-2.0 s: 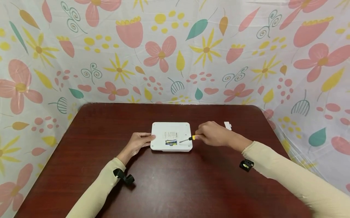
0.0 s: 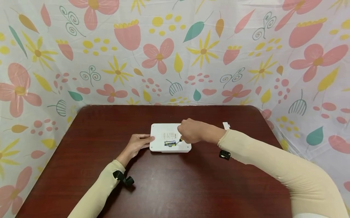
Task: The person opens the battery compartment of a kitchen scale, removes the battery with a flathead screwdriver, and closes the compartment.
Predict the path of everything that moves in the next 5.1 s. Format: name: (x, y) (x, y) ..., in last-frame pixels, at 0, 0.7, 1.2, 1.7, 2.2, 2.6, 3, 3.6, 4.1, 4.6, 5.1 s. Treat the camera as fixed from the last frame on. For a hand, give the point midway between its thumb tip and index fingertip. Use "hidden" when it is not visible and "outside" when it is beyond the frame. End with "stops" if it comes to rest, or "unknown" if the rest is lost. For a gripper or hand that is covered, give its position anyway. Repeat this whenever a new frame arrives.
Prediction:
yellow-handled flathead screwdriver: (182, 139) (180, 139) (182, 139) (184, 138) (181, 139) (182, 139) (185, 139) (189, 140) stops
right hand: (190, 138) (188, 137) (191, 137) (194, 137) (190, 137) (192, 138) (196, 139) (197, 142) stops

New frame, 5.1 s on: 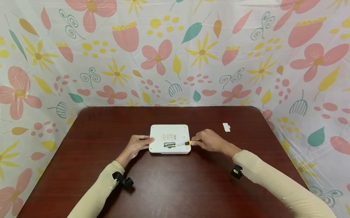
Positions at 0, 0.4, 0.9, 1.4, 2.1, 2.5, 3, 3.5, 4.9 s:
yellow-handled flathead screwdriver: (190, 143) (191, 142) (203, 129) (214, 127) (218, 129) (218, 130) (218, 131) stops
right hand: (197, 144) (198, 143) (210, 132) (219, 129) (224, 131) (224, 132) (226, 130) (215, 122) (180, 144)

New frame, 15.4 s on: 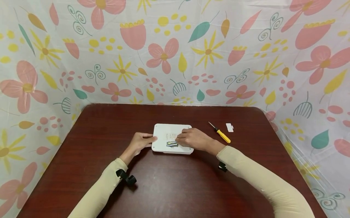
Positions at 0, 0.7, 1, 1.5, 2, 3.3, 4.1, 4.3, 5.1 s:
small AAA battery: (173, 144) (174, 140) (179, 136) (199, 124) (207, 124) (207, 131) stops
right hand: (184, 141) (185, 141) (189, 136) (207, 126) (216, 126) (216, 134) (217, 133) (217, 133) (202, 129)

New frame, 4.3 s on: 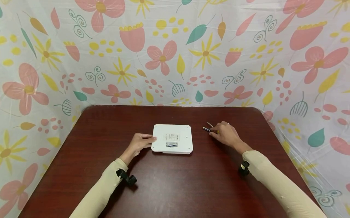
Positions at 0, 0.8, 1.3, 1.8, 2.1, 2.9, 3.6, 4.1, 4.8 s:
small AAA battery: (172, 144) (172, 144) (172, 144) (172, 144) (172, 144) (170, 143) (169, 143) (169, 143) (177, 134)
right hand: (215, 133) (200, 129) (182, 136) (177, 144) (176, 146) (179, 146) (179, 144) (180, 144) (183, 136)

